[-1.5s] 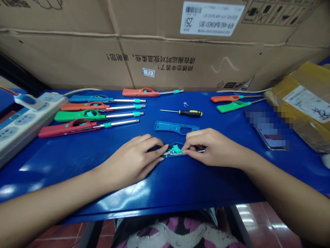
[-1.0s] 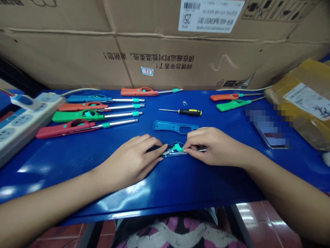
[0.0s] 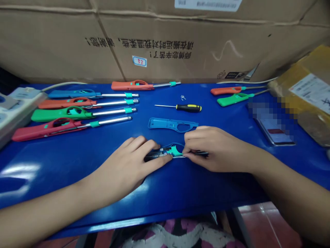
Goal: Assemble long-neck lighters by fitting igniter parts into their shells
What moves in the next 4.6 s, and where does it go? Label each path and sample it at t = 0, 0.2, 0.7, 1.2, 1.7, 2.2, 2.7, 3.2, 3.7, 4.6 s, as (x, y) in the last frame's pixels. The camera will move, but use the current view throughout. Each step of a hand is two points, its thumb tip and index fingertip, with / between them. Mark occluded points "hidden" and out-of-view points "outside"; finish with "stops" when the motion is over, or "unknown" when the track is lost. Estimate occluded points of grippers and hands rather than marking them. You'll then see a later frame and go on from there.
left hand: (149, 160)/(172, 156) (148, 160)/(172, 156) (148, 160)/(171, 155) (157, 161)/(169, 148) (157, 162)/(167, 150) (157, 161)/(167, 149) (157, 161)/(167, 149) (158, 161)/(167, 148) stops

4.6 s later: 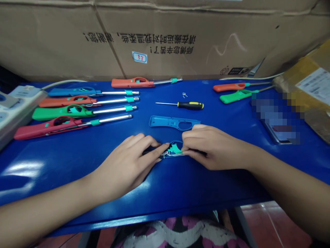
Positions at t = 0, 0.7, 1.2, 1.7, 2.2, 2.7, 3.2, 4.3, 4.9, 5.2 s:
left hand: (157, 158)/(171, 146) (157, 159)/(171, 147) (157, 158)/(170, 145) (157, 159)/(170, 148) (162, 159)/(172, 148) (163, 154)/(169, 151) (162, 153)/(169, 150) (166, 151)/(170, 149) stops

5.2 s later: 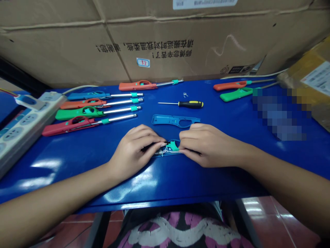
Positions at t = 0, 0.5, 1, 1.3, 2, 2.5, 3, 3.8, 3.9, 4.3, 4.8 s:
blue lighter body with green trigger and metal neck: (169, 147) (168, 147) (167, 150) (169, 151) (170, 152) (169, 154) (171, 156) (174, 153) stops
left hand: (165, 145)/(168, 143) (164, 146)/(168, 144) (164, 143)/(166, 139) (167, 146)/(170, 140) (167, 147)/(171, 144) (168, 151)/(172, 146) (169, 165)/(174, 146) (169, 162)/(178, 150) stops
right hand: (183, 149)/(186, 153) (181, 147)/(186, 151) (180, 146)/(181, 146) (176, 142)/(174, 142) (176, 147)/(177, 145) (176, 147)/(178, 148) (178, 146)/(180, 149) (181, 146)/(184, 149) (180, 146)/(185, 149) (178, 144)/(186, 149) (187, 149)/(192, 148)

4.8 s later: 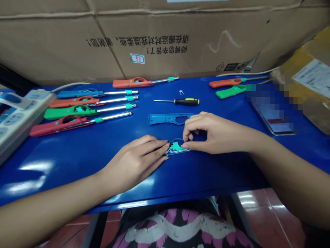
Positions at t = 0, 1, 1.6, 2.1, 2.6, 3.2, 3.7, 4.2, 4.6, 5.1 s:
blue lighter body with green trigger and metal neck: (172, 149) (170, 145) (168, 145) (164, 148) (164, 144) (161, 147) (163, 137) (169, 135) stops
left hand: (164, 160)/(172, 148) (157, 155)/(179, 148) (160, 155)/(172, 141) (166, 151)/(167, 144) (162, 140)/(167, 133) (144, 151)/(159, 141) (145, 141)/(160, 133) (158, 166)/(171, 139) (158, 163)/(171, 140) (162, 159)/(171, 140)
right hand: (183, 146)/(189, 145) (189, 146)/(196, 146) (187, 149)/(193, 147) (178, 154)/(186, 148) (175, 142)/(180, 139) (186, 143)/(190, 142) (189, 138)/(193, 138) (177, 135)/(179, 132) (181, 135)/(179, 138) (183, 135)/(178, 137)

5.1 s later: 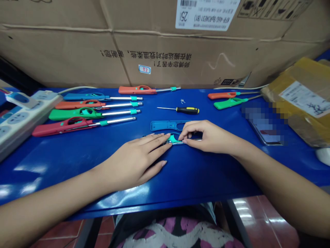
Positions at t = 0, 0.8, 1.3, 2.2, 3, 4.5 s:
blue lighter shell cover: (173, 126) (173, 126) (173, 126) (173, 126) (171, 121) (166, 138)
left hand: (165, 163)/(174, 145) (162, 156)/(171, 144) (163, 157)/(172, 144) (164, 159)/(171, 146) (153, 130)/(158, 120) (156, 148)/(161, 136)
right hand: (185, 141)/(180, 143) (185, 139)/(182, 140) (176, 142)/(176, 141) (185, 140)/(186, 140) (189, 125)/(188, 124) (183, 143)/(186, 139)

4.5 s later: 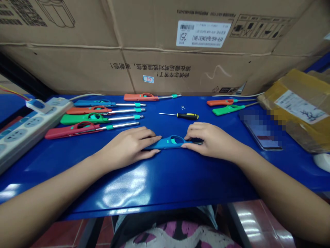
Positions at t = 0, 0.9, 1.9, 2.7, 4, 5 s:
blue lighter body with green trigger and metal neck: (167, 145) (167, 146) (168, 145) (170, 144) (167, 146) (165, 138)
blue lighter shell cover: (168, 142) (167, 143) (168, 142) (170, 141) (167, 144) (165, 136)
left hand: (157, 151)/(163, 140) (158, 151)/(163, 142) (156, 149)/(162, 140) (159, 149)/(164, 139) (165, 150)/(166, 148) (157, 143)/(161, 135)
right hand: (183, 147)/(186, 143) (183, 148)/(190, 146) (189, 148)/(191, 146) (184, 146)/(187, 140) (176, 150)/(173, 142) (188, 141)/(179, 137)

